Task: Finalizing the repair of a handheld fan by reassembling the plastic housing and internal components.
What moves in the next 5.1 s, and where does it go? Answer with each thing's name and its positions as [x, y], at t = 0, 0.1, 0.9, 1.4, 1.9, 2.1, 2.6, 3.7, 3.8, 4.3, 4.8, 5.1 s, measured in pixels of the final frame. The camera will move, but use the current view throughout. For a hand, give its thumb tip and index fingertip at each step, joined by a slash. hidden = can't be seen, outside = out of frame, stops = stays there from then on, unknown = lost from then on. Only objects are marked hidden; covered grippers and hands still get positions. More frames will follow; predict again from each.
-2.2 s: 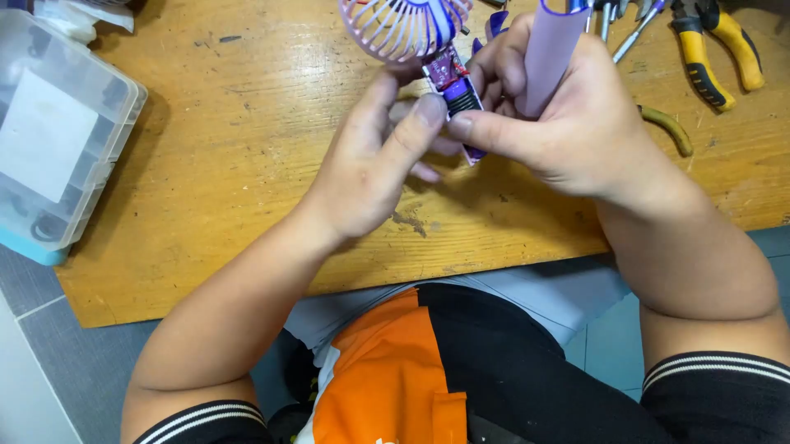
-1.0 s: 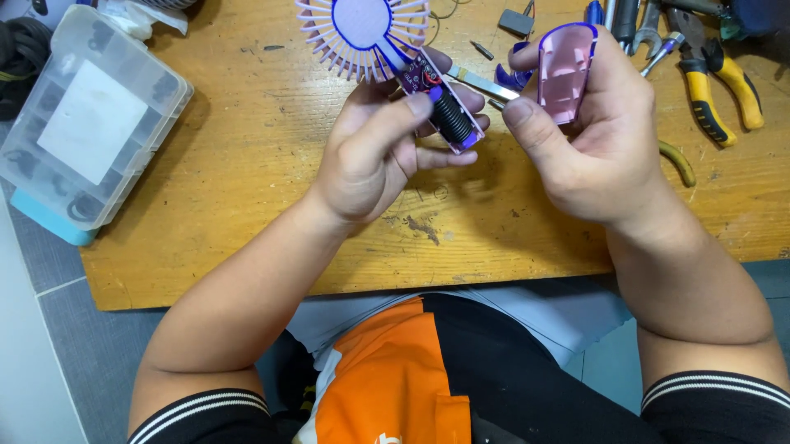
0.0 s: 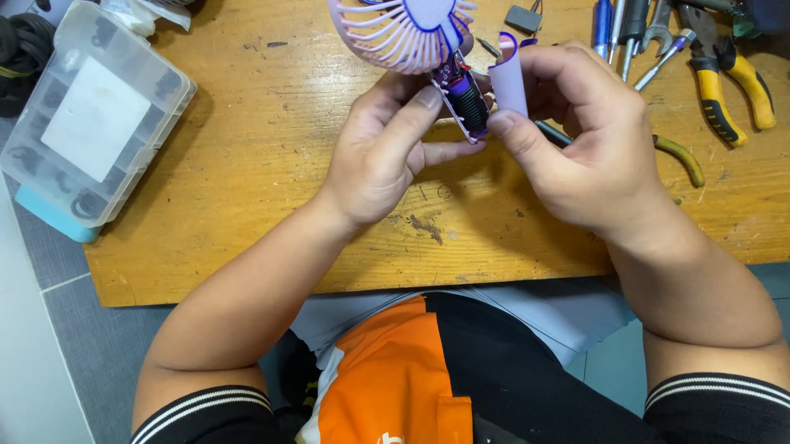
lavender handheld fan body: [434, 57] [436, 55] [445, 63] [437, 55] [436, 55] [440, 54] [421, 56] [398, 60] [396, 60] [460, 92] [478, 92] [491, 83]
lavender fan handle cover: [509, 81] [499, 84] [482, 94] [470, 90] [469, 90] [470, 89] [457, 73] [429, 94] [430, 101] [449, 134] [452, 134] [461, 132]
left hand: [434, 97]/[455, 67] [443, 99]/[464, 69] [459, 107]/[468, 76] [459, 104]/[457, 73] [456, 103]/[455, 70] [453, 98]/[464, 78] [434, 76]/[446, 69] [432, 93]/[447, 63] [429, 89]/[443, 67] [468, 138]/[453, 114] [468, 141]/[453, 76] [466, 152]/[454, 53]
right hand: [495, 115]/[505, 64] [484, 123]/[503, 65] [470, 123]/[491, 77] [486, 121]/[482, 75] [477, 120]/[484, 79] [477, 116]/[485, 94] [489, 119]/[475, 77] [442, 146]/[446, 118] [439, 151]/[443, 124] [478, 126]/[457, 91] [483, 134]/[467, 109] [489, 135]/[473, 99]

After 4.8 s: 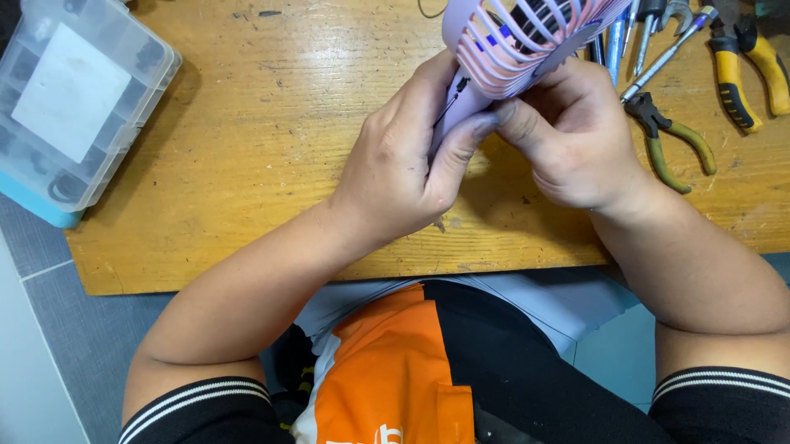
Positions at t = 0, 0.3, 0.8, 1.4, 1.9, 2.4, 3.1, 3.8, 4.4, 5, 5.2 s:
lavender handheld fan body: [491, 69] [506, 60] [567, 69] [568, 71] [544, 58] [521, 36] [531, 39] [528, 39] [512, 40] [412, 44] [429, 42]
lavender fan handle cover: [462, 116] [471, 113] [492, 125] [500, 133] [487, 127] [512, 86] [520, 88] [516, 90] [508, 91] [479, 76] [493, 76]
left hand: [480, 123]/[465, 51] [476, 135]/[466, 25] [496, 145]/[460, 95] [494, 147]/[467, 114] [491, 137]/[456, 103] [500, 129]/[498, 69] [498, 125]/[493, 63] [505, 131]/[464, 47] [496, 122]/[493, 79] [479, 107]/[456, 48] [468, 105]/[469, 30]
right hand: [495, 116]/[478, 89] [502, 117]/[484, 78] [533, 123]/[504, 56] [504, 130]/[501, 76] [515, 115]/[492, 66] [503, 93]/[493, 54] [515, 91]/[504, 71] [513, 92]/[505, 63] [501, 96]/[500, 44] [473, 111]/[490, 73] [476, 121]/[490, 81]

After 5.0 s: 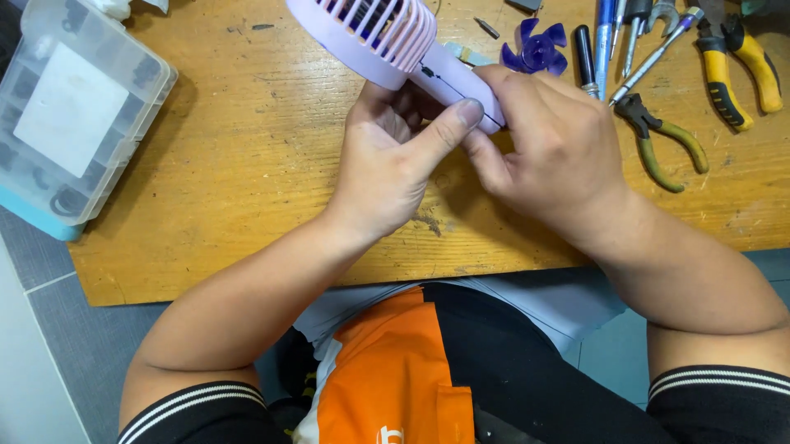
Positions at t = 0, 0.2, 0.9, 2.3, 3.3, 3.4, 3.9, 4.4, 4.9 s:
lavender handheld fan body: [402, 54] [419, 52] [424, 65] [443, 56] [443, 48] [443, 50] [425, 47] [406, 51] [404, 53]
lavender fan handle cover: [469, 84] [483, 84] hidden [483, 95] [481, 92] [478, 92] [470, 91] [453, 105] [448, 104]
left hand: [470, 114]/[446, 57] [458, 112]/[458, 40] [433, 99]/[444, 68] [489, 133]/[485, 52] [485, 132]/[479, 57] [486, 129]/[480, 77] [479, 129]/[477, 50] [461, 136]/[476, 111] [452, 135]/[460, 115]
right hand: [465, 117]/[480, 80] [468, 127]/[481, 88] [466, 148]/[472, 136] [480, 167]/[476, 104] [484, 163]/[472, 113] [484, 161]/[468, 116] [480, 160]/[471, 105] [462, 160]/[464, 111] [459, 154]/[459, 111]

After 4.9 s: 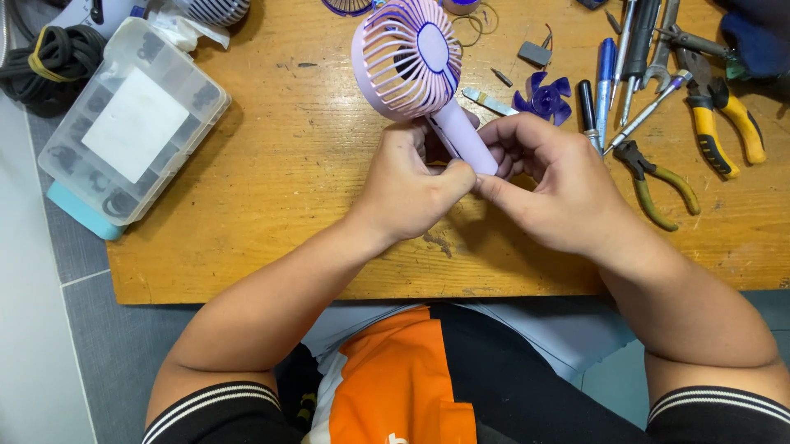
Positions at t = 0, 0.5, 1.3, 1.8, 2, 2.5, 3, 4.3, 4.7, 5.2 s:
lavender handheld fan body: [430, 94] [432, 86] [481, 101] [489, 105] [495, 110] [497, 118] [484, 108] [468, 101] [474, 106] [460, 111]
lavender fan handle cover: [465, 138] [512, 116] [555, 195] [601, 147] [624, 148] [624, 167] [593, 196] [556, 121] [542, 131] [563, 95]
left hand: [468, 165]/[476, 148] [477, 156]/[477, 137] [496, 191]/[502, 137] [491, 187]/[500, 138] [480, 167]/[513, 136] [484, 156]/[503, 171] [482, 157]/[503, 140] [440, 157]/[444, 59] [443, 163]/[438, 62] [429, 164]/[430, 73]
right hand: [473, 182]/[475, 145] [526, 139]/[509, 125] [502, 172]/[533, 168] [505, 172]/[544, 144] [516, 165]/[560, 145] [516, 173]/[565, 159] [518, 157]/[556, 165] [542, 143]/[564, 101] [524, 149]/[542, 107] [599, 104]/[553, 113]

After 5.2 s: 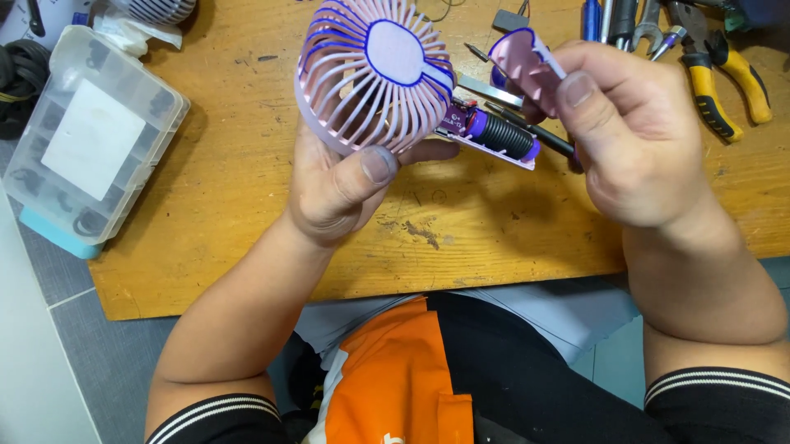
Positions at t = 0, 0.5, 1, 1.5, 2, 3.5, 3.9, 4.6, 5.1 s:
lavender handheld fan body: [420, 99] [430, 101] [434, 95] [433, 94] [432, 91] [433, 92] [435, 96] [439, 97] [436, 106]
lavender fan handle cover: [533, 72] [515, 110] [512, 120] [507, 117] [502, 114] [482, 108] [472, 104] [469, 107] [489, 140]
left hand: [388, 161]/[386, 58] [402, 170]/[398, 65] [406, 155]/[391, 61] [409, 149]/[399, 55] [411, 137]/[396, 50] [421, 128]/[402, 48] [428, 137]/[397, 58] [430, 128]/[405, 62] [399, 174]/[406, 60]
right hand: [570, 79]/[526, 91] [527, 128]/[507, 106] [507, 138]/[508, 96] [502, 141]/[511, 89] [495, 138]/[502, 87] [471, 126]/[487, 78] [480, 123]/[483, 78] [477, 123]/[480, 85] [499, 151]/[461, 135]

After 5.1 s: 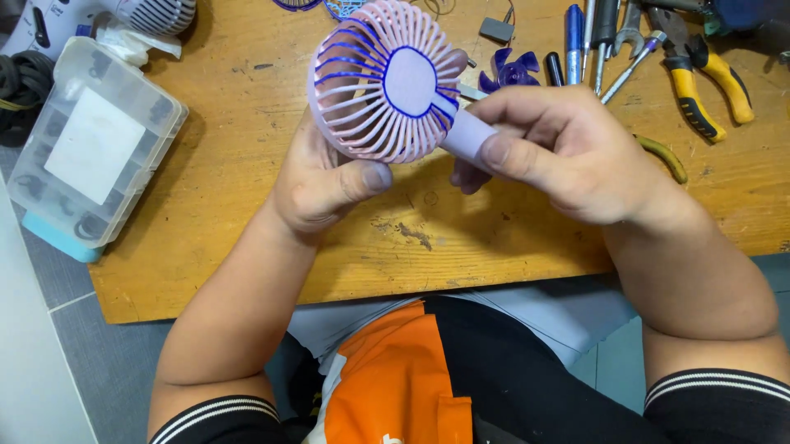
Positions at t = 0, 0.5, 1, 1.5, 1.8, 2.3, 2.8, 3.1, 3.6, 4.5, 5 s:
lavender handheld fan body: [425, 109] [414, 124] [431, 128] [423, 120] [443, 138] [439, 138] [447, 149] [454, 168] [450, 219] [434, 261] [433, 255]
lavender fan handle cover: [476, 141] [460, 131] [459, 140] [472, 125] [466, 146] [462, 148] [467, 157] [477, 181] [455, 181] [456, 224] [460, 212]
left hand: [389, 174]/[396, 65] [453, 144]/[433, 90] [440, 127]/[439, 116] [436, 123]/[428, 96] [458, 140]/[457, 100] [444, 137]/[443, 114] [440, 138]/[454, 130] [456, 167]/[466, 137] [445, 188]/[476, 157] [451, 221]/[489, 229] [450, 213]/[503, 234]
right hand: [485, 151]/[450, 137] [456, 131]/[474, 100] [453, 133]/[463, 111] [465, 139]/[492, 89] [449, 166]/[463, 119] [454, 171]/[469, 118] [456, 177]/[473, 133] [457, 211]/[489, 144] [509, 163]/[474, 123] [487, 224]/[460, 199] [508, 197]/[469, 172]

